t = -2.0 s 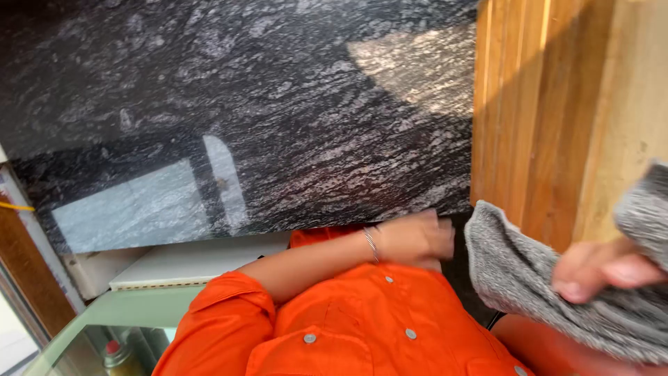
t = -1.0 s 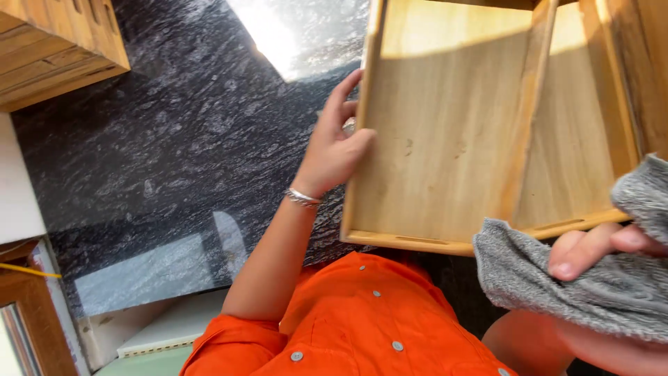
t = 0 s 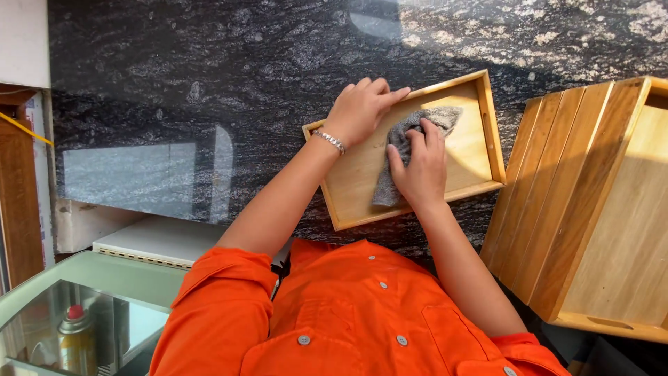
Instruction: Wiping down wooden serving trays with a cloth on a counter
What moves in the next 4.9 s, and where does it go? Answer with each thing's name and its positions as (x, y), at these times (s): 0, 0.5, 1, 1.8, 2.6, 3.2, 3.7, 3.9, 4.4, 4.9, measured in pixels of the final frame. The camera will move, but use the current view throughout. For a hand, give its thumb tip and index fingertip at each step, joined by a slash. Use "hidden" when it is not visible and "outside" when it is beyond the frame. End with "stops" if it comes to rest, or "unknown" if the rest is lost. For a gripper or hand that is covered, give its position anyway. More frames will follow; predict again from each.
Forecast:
grey cloth: (411, 146) (408, 148) (360, 174) (378, 166) (387, 156) (378, 173) (385, 175) (382, 170) (380, 186) (383, 182)
left hand: (387, 104)/(406, 91) (342, 117)/(340, 110) (342, 117)/(339, 110) (370, 153)/(364, 141) (342, 146)/(344, 135) (360, 169)/(364, 158) (387, 161)/(389, 146) (386, 142)/(385, 133) (384, 159)/(380, 161) (384, 147)/(379, 152)
right hand: (393, 149)/(409, 135) (407, 137)/(412, 137) (363, 155)/(367, 156) (391, 142)/(399, 135) (383, 145)/(383, 139) (432, 154)/(438, 143) stops

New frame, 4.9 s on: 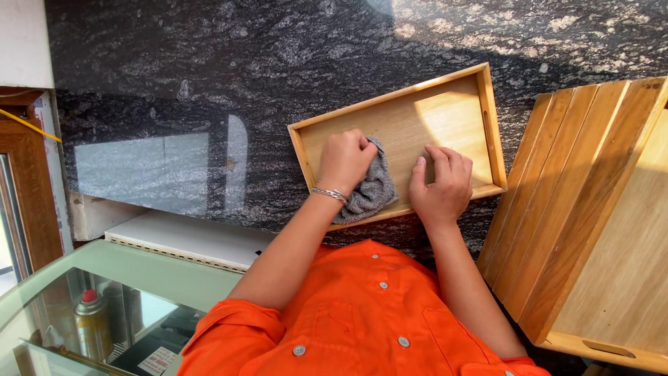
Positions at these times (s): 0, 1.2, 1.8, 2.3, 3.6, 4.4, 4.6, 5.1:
grey cloth: (371, 184) (374, 184) (380, 183) (382, 181) (384, 182) (384, 183) (391, 174) (386, 179)
left hand: (372, 146)/(368, 151) (359, 157)/(358, 161) (363, 158)/(361, 162) (362, 156)/(361, 161) (359, 159)/(357, 167) (363, 162)/(360, 171) (386, 142)/(383, 151) (366, 158)/(363, 166)

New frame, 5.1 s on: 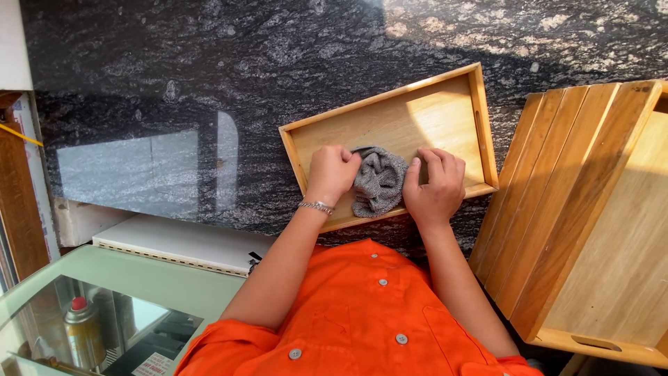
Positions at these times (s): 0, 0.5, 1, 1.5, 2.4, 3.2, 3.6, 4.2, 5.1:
rectangular wooden serving tray: (390, 147) (390, 148) (386, 150) (387, 149) (384, 148) stops
grey cloth: (378, 181) (377, 184) (378, 176) (380, 175) (370, 179) (364, 175) (367, 178) (365, 179) (357, 181)
left hand: (358, 159)/(355, 168) (356, 170)/(353, 179) (354, 153)/(353, 161) (359, 149)/(358, 160) (338, 155)/(335, 146) (337, 152)/(332, 150) stops
right hand: (417, 160)/(419, 152) (417, 161)/(418, 153) (417, 157)/(418, 147) (411, 157)/(415, 146) (367, 147)/(378, 144) (351, 144)/(360, 150) (362, 145)/(371, 152) (364, 148)/(368, 155) (351, 145)/(357, 152)

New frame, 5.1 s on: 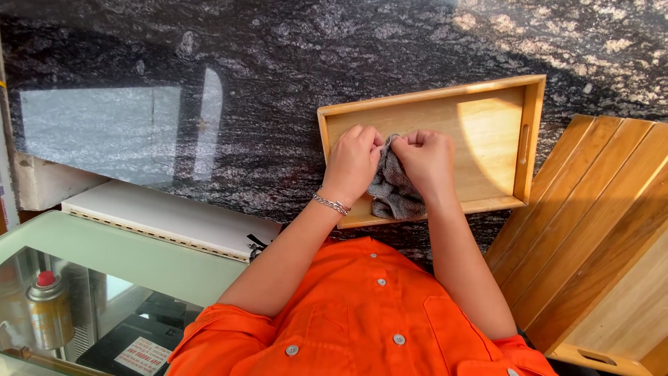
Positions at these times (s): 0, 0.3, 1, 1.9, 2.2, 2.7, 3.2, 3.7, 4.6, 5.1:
rectangular wooden serving tray: (430, 153) (429, 152) (431, 152) (430, 153) (430, 153) (439, 155) (448, 156) (455, 156) (452, 158) (450, 158)
grey cloth: (394, 182) (392, 181) (394, 184) (404, 174) (404, 173) (398, 192) (412, 189) (416, 186) (409, 185) (413, 177)
left hand: (377, 150)/(375, 147) (378, 150)/(376, 147) (379, 150)/(376, 147) (378, 150)/(376, 147) (371, 150)/(376, 146) (415, 155)/(420, 133) (398, 146)/(400, 145) (409, 154)/(415, 139) (399, 161)/(407, 144) (408, 149)/(420, 130)
right hand: (394, 143)/(398, 151) (392, 142)/(395, 150) (398, 147)/(401, 154) (404, 134)/(412, 137) (406, 135)/(416, 139) (409, 161)/(415, 163) (471, 175)/(471, 171) (470, 178)/(468, 175) stops

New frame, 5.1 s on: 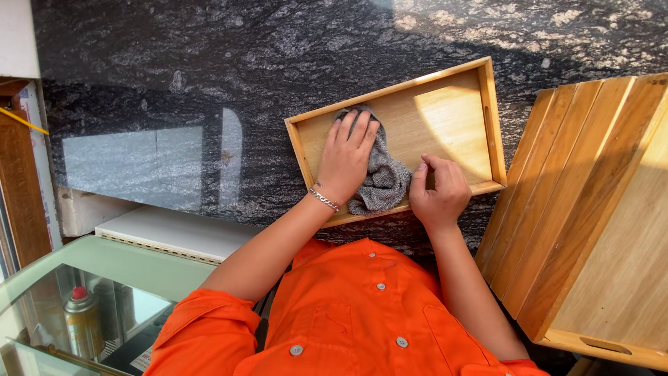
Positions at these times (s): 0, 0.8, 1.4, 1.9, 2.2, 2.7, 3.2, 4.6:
grey cloth: (376, 167) (438, 161) (395, 181) (371, 185) (360, 188) (402, 162) (401, 176) (386, 188)
left hand: (367, 141)/(375, 123) (445, 154)/(463, 137) (391, 183)/(404, 169) (363, 198)/(374, 177) (350, 202)/(362, 184) (396, 176)/(409, 163) (340, 145)/(344, 134) (336, 142)/(341, 134)
right hand: (426, 163)/(423, 158) (458, 181)/(458, 170) (454, 183)/(456, 170) (444, 179)/(447, 170) (440, 178)/(445, 170) (408, 157)/(409, 139) (386, 181)/(394, 172) (390, 182)/(399, 180)

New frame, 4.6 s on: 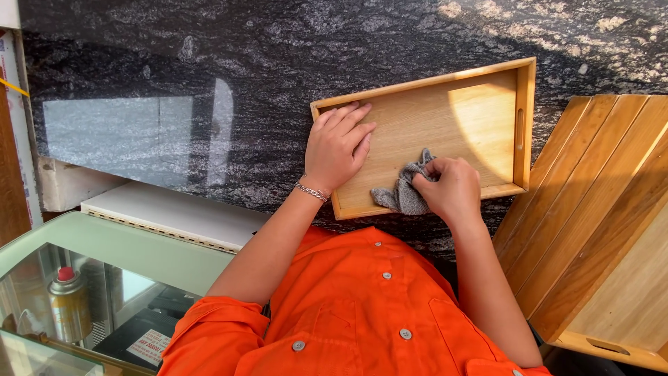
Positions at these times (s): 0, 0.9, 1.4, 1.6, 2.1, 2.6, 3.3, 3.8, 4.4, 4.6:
rectangular wooden serving tray: (428, 140) (429, 130) (430, 128) (431, 127) (431, 126) (432, 128) (439, 130) stops
grey cloth: (410, 185) (445, 150) (415, 164) (428, 159) (437, 165) (415, 166) (420, 168) (421, 165) (418, 171) (431, 164)
left hand: (370, 134)/(375, 126) (372, 115)/(374, 110) (375, 112)/(376, 107) (374, 111)/(378, 107) (373, 111)/(376, 106) (376, 114)/(377, 105) (398, 159)/(397, 156) (403, 148)/(394, 150) (393, 156)/(390, 161) (407, 163)/(405, 166)
right hand: (416, 179)/(425, 177) (450, 141)/(453, 132) (386, 169)/(386, 168) (401, 157)/(399, 154) (420, 159)/(425, 159) (375, 164)/(383, 163) (436, 169)/(432, 162) (441, 164)/(439, 159) (439, 165)/(437, 160) (441, 165)/(442, 153)

